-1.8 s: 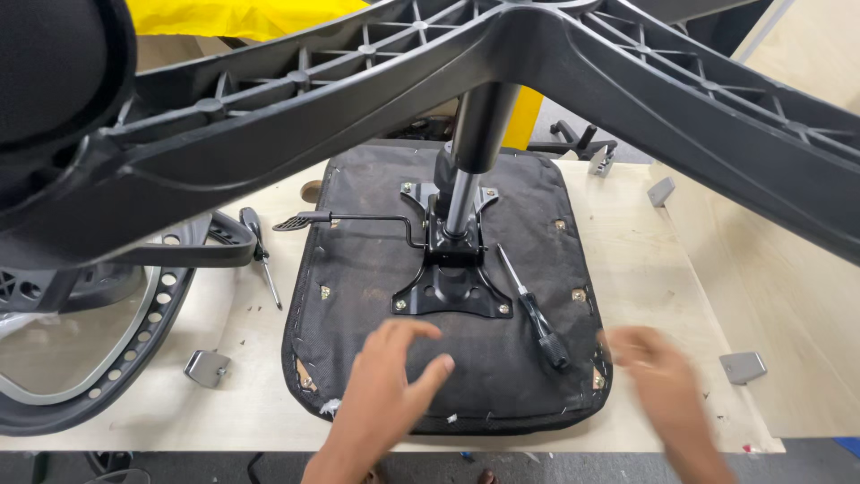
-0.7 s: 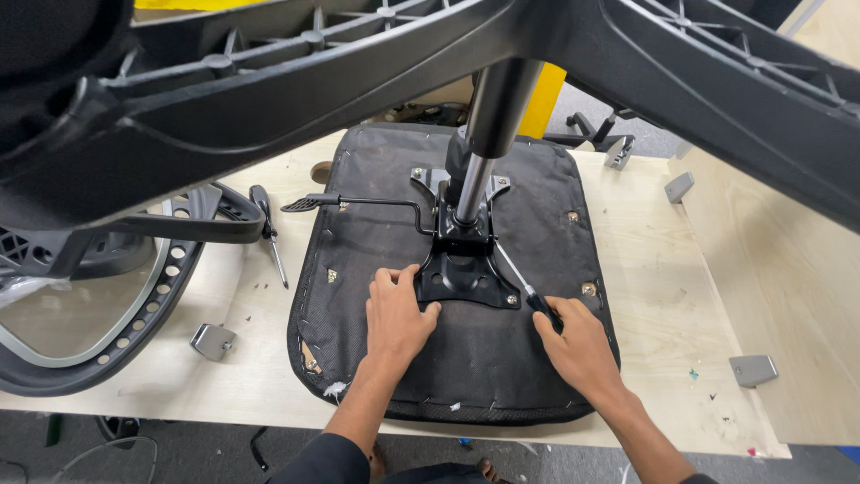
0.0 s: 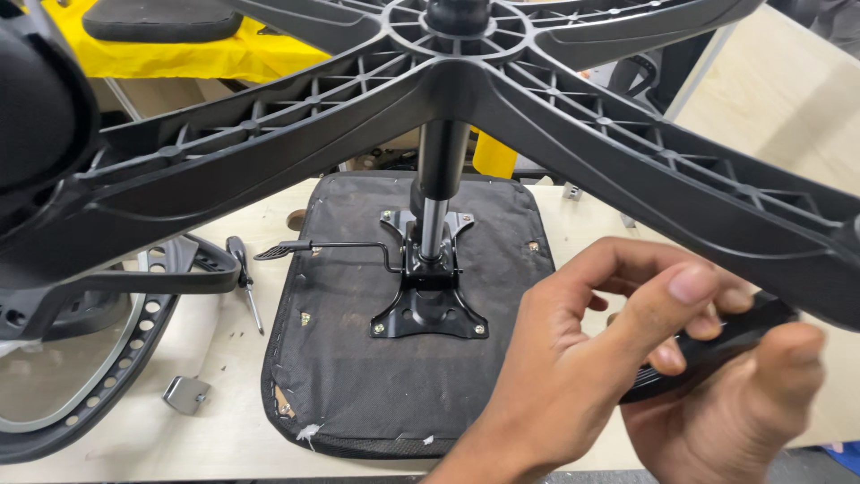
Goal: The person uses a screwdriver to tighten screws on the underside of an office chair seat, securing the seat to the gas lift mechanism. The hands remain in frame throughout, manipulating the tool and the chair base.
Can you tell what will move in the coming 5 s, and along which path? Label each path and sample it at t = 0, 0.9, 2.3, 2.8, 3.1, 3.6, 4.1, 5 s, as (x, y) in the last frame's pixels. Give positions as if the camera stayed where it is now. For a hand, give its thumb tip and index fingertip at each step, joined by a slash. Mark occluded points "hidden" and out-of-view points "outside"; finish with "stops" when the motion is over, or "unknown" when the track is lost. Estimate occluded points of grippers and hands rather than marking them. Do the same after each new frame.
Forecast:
black-handled screwdriver: (685, 358) (717, 262) (509, 272) (515, 283) (512, 280) (514, 284) (513, 286) (508, 290)
black five-legged chair base: (454, 74) (459, 66) (422, 135) stops
left hand: (686, 283)/(698, 293) (800, 242)/(770, 221) (481, 321)/(476, 312) (482, 329)/(478, 318) (483, 330)/(477, 319) stops
right hand: (805, 350)/(721, 340) (826, 192)/(751, 192) (492, 281)/(506, 227) (514, 250)/(515, 243) (508, 248)/(512, 240) (510, 251)/(514, 247) (522, 230)/(520, 243) (515, 243)/(508, 262)

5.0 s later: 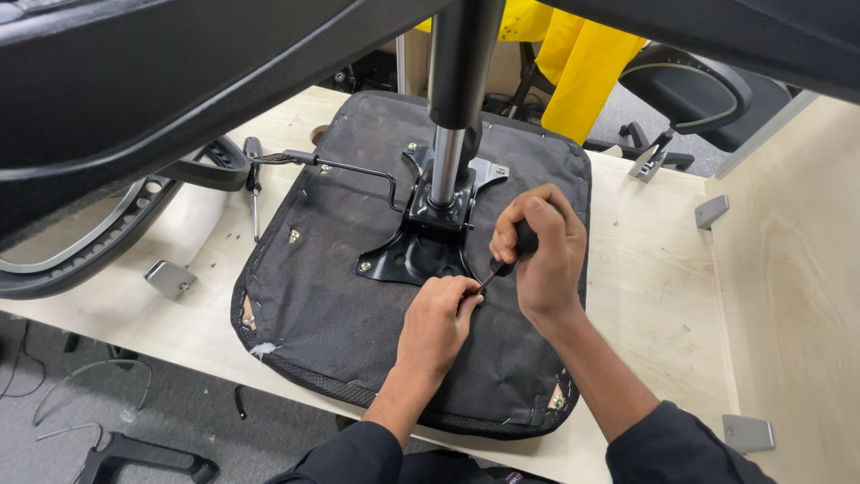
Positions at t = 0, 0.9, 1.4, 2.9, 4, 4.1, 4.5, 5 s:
right hand: (531, 204)/(518, 225) (525, 212)/(503, 229) (518, 206)/(508, 208) (538, 210)/(529, 212) (536, 208)/(516, 216) (540, 205)/(510, 216) (520, 215)/(508, 223) (518, 223)/(510, 220)

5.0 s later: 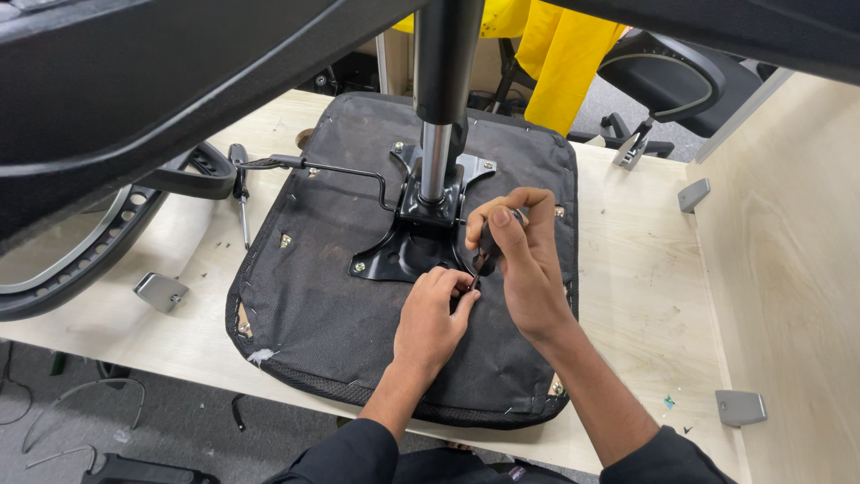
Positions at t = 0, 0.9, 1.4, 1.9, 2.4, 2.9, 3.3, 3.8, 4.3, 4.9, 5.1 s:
right hand: (506, 210)/(499, 208) (517, 205)/(488, 214) (517, 196)/(494, 203) (507, 203)/(502, 203) (506, 212)/(490, 209) (518, 203)/(481, 209) (506, 217)/(496, 214) (517, 216)/(505, 214) (509, 215)/(500, 211) (511, 211)/(503, 207) (519, 210)/(498, 206)

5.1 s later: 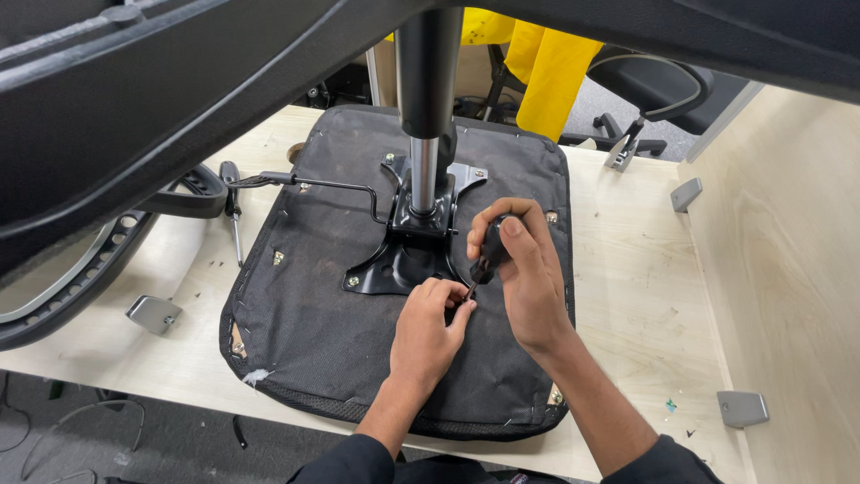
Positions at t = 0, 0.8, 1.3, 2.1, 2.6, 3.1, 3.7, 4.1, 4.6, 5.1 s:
right hand: (512, 223)/(491, 218) (499, 216)/(486, 223) (487, 223)/(479, 220) (503, 218)/(477, 224) (503, 216)/(481, 224) (502, 219)/(485, 218) (501, 221)/(482, 223) (488, 228)/(482, 225) (491, 225)/(487, 222) (498, 224)/(485, 217)

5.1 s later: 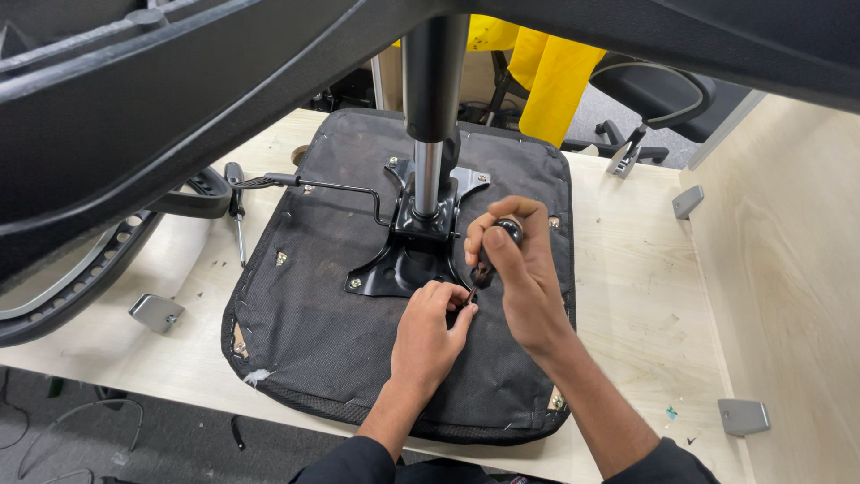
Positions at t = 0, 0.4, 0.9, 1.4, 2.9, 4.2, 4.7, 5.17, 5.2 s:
right hand: (501, 227)/(488, 220) (509, 223)/(485, 225) (510, 222)/(478, 225) (509, 223)/(486, 228) (511, 218)/(470, 236) (499, 224)/(471, 221) (503, 221)/(488, 223) stops

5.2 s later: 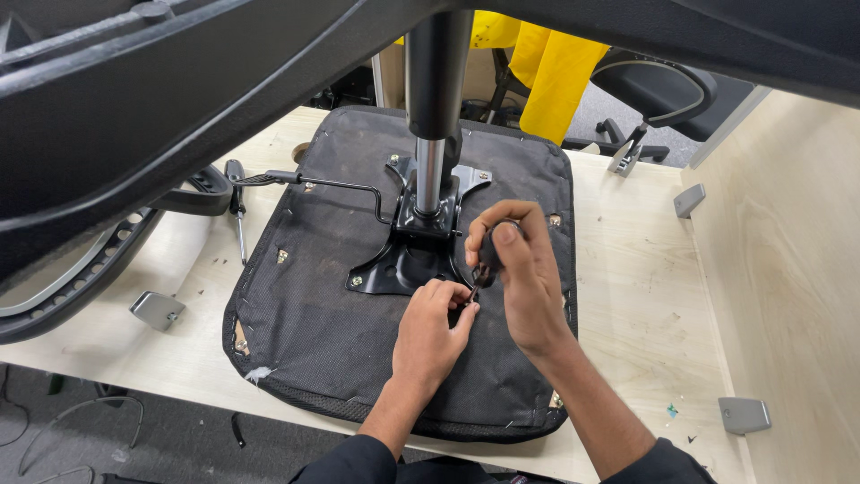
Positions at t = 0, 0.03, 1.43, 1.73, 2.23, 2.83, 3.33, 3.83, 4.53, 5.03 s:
right hand: (507, 223)/(487, 225) (506, 225)/(489, 224) (512, 218)/(494, 219) (519, 213)/(481, 218) (507, 217)/(482, 222) (500, 217)/(483, 218) (497, 218)/(499, 209) (505, 215)/(484, 220) (509, 211)/(482, 219) (508, 217)/(503, 213)

